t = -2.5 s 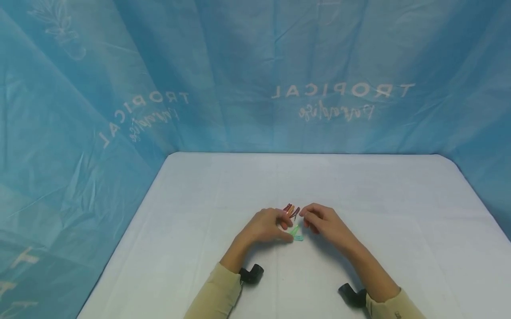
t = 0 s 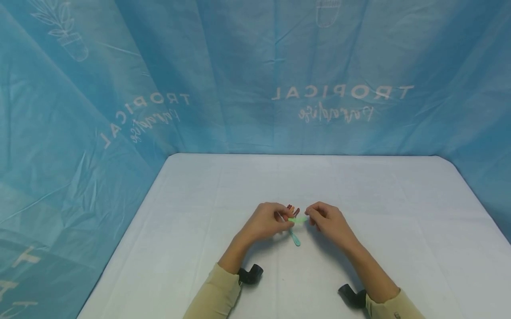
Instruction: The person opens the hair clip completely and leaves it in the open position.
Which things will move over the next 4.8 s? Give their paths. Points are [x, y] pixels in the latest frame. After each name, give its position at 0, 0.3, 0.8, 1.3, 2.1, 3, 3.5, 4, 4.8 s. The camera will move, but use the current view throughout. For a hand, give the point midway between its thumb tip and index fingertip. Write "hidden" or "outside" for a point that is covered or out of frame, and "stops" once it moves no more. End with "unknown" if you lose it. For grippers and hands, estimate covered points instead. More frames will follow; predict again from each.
light green hair clip: [298, 220] [297, 218] [296, 217] [296, 217] [297, 212] stops
left hand: [294, 223] [293, 220] [293, 220] [293, 220] [294, 215] [292, 209] stops

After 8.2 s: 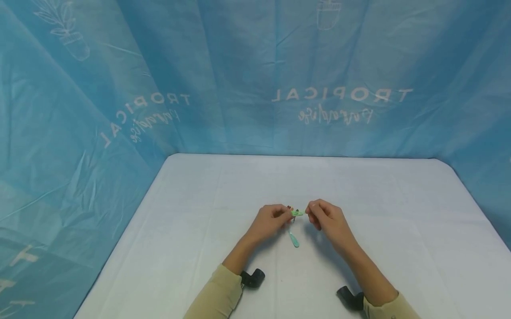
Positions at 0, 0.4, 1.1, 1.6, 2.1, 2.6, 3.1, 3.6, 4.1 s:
turquoise hair clip: [294, 240] [294, 240] [294, 240] [294, 240] [294, 240] [294, 239] [295, 236] [296, 223] [296, 224]
left hand: [294, 216] [295, 218] [291, 218] [291, 227] [290, 232] [290, 233] [288, 235] [288, 226] [289, 225]
right hand: [310, 209] [307, 210] [306, 212] [305, 213] stops

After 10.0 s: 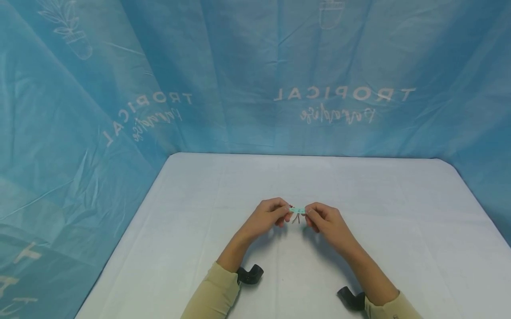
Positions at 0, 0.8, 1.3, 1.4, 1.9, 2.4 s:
turquoise hair clip: [297, 210] [298, 210] [298, 209] [297, 210] [297, 219] [296, 224]
left hand: [291, 211] [291, 211] [291, 211] [291, 211] [289, 217] [287, 224]

